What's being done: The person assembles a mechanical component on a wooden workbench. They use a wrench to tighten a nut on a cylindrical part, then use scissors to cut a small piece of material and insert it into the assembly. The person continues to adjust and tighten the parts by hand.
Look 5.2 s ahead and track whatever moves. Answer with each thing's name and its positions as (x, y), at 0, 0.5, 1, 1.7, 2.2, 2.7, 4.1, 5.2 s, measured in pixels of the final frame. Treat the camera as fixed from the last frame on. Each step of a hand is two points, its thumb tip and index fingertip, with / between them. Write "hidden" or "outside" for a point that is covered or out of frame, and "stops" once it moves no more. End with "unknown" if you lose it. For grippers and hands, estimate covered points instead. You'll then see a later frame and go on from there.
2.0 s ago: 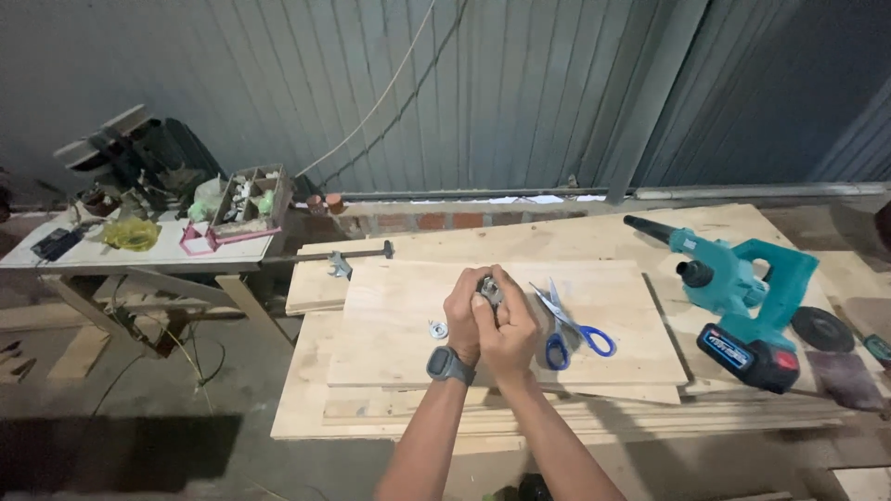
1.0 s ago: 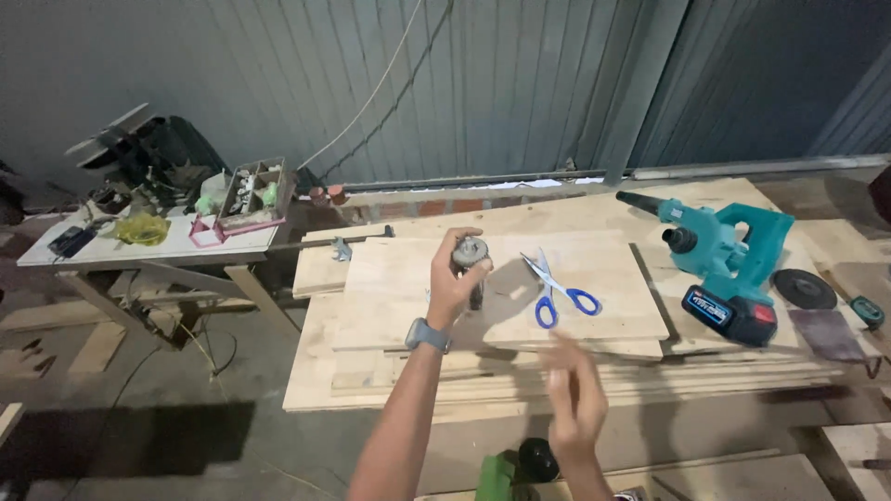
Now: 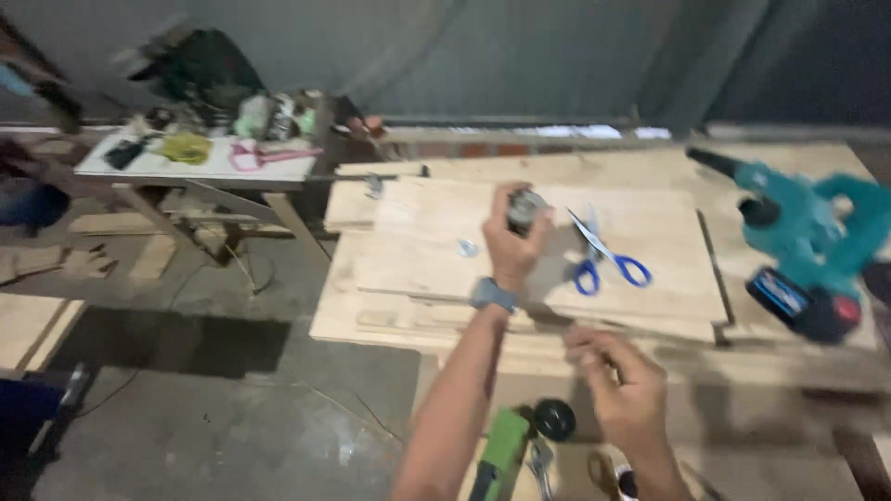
round silver flange nut: (468, 248) (465, 251) (493, 224) (539, 179) (532, 186) (530, 191) (529, 205) (528, 192)
right hand: (587, 360)/(572, 340) (454, 298)/(458, 249) (481, 294)/(476, 288) (542, 182)/(547, 162) (536, 188)/(532, 163) (535, 197)/(526, 163) (528, 213)/(522, 204) (523, 203)/(509, 186)

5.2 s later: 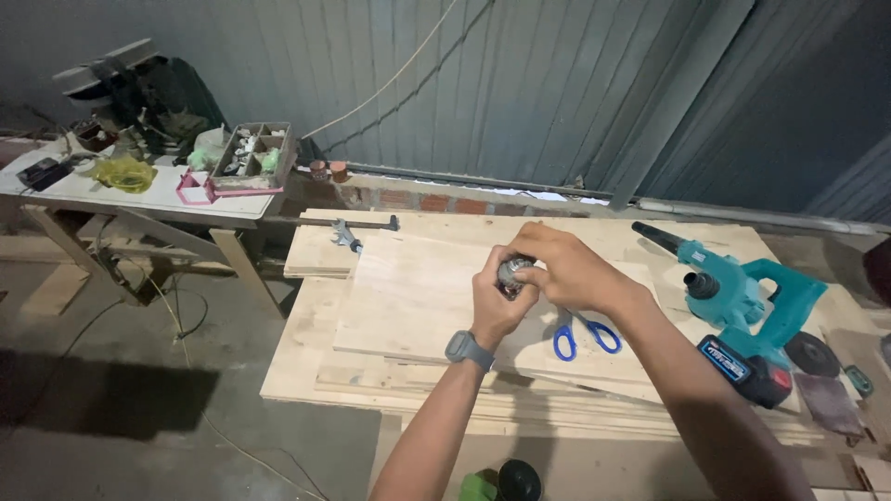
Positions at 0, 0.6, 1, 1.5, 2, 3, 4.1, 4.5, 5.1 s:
grey metal gear: (512, 273) (516, 265) (512, 272) (521, 273) (518, 270) (512, 267) (521, 268) (505, 256) (494, 283)
round silver flange nut: (519, 264) (524, 256) (533, 248) (544, 238) (529, 239) (534, 321) stops
left hand: (533, 284)/(523, 265) (538, 281)/(526, 254) (535, 275)/(520, 258) (539, 282)/(539, 261) (514, 264)/(536, 254) (511, 257)/(526, 258) (505, 254)/(539, 258) (491, 246)/(514, 243) (483, 279)/(485, 285)
right hand: (515, 275)/(500, 256) (516, 274)/(507, 256) (527, 267)/(504, 263) (548, 227)/(542, 213) (541, 249)/(533, 227) (526, 288)/(519, 272) (521, 287)/(539, 267) (508, 287)/(527, 260) (496, 300)/(499, 296)

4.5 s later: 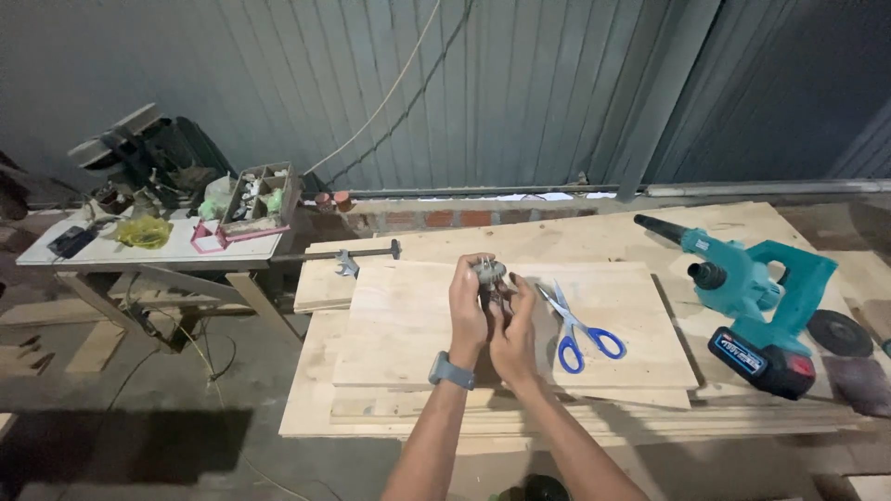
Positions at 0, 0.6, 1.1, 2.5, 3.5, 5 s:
grey metal gear: (489, 273) (482, 300) (477, 323) (432, 321) hidden (432, 319)
cylindrical motor armature: (496, 303) (497, 327) (495, 350) (523, 436) (518, 338) (502, 332)
left hand: (471, 265)/(496, 259) (471, 298)/(475, 303) (471, 329)/(474, 313) (453, 334)/(432, 311) (465, 330)/(469, 329) (452, 423)/(450, 426)
right hand: (497, 303)/(513, 273) (484, 318)/(488, 313) (486, 340)/(488, 337) (505, 393)/(505, 404) (493, 314)/(510, 310) (580, 359)/(600, 327)

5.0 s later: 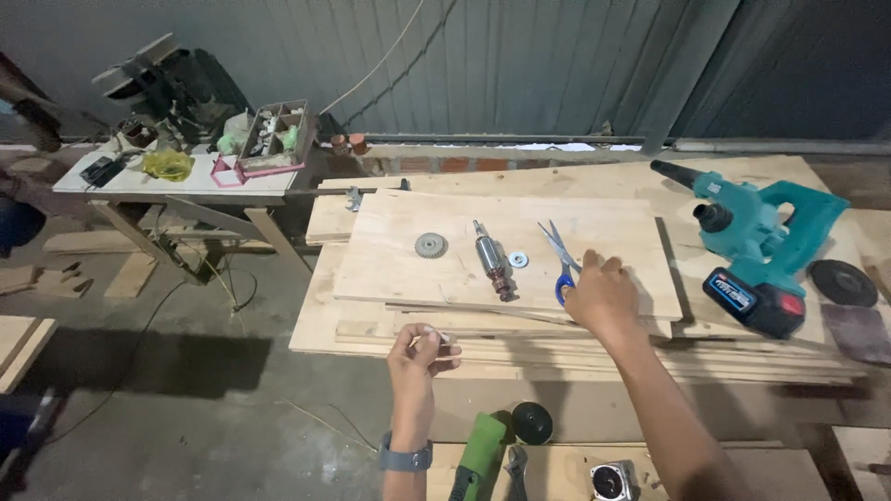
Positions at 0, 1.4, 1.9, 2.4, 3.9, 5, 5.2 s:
cylindrical motor armature: (491, 260) (491, 260) (491, 260) (491, 260) (462, 370) (492, 365) (497, 389)
blue-handled scissors: (568, 263) (619, 262) stops
left hand: (436, 332)/(434, 335) (535, 283)/(546, 272) (552, 274)/(550, 275) (425, 262)/(424, 240) (464, 365)/(462, 352) (484, 388)/(475, 353) (447, 360)/(441, 339)
right hand: (567, 287)/(591, 260) (583, 305)/(580, 292) (585, 312)/(588, 301) (587, 303)/(588, 297) (488, 330)/(486, 330) (489, 344)/(495, 339) (487, 356)/(492, 347)

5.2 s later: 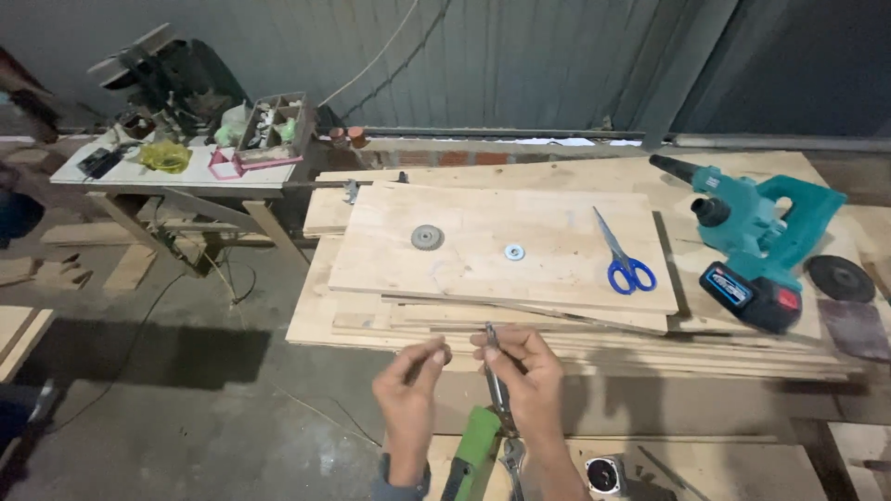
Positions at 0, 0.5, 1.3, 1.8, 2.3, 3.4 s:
cylindrical motor armature: (497, 383) (491, 371) (475, 369) (459, 378) (470, 331) (509, 257)
left hand: (446, 354)/(440, 333) (457, 348)/(458, 351) (452, 358)/(449, 361) (442, 351)/(439, 360) (449, 306)/(450, 321) (483, 255)/(491, 252)
right hand: (487, 349)/(492, 340) (471, 366)/(473, 357) (460, 367)/(462, 364) (449, 372)/(449, 369) (461, 329)/(460, 326) (502, 272)/(497, 255)

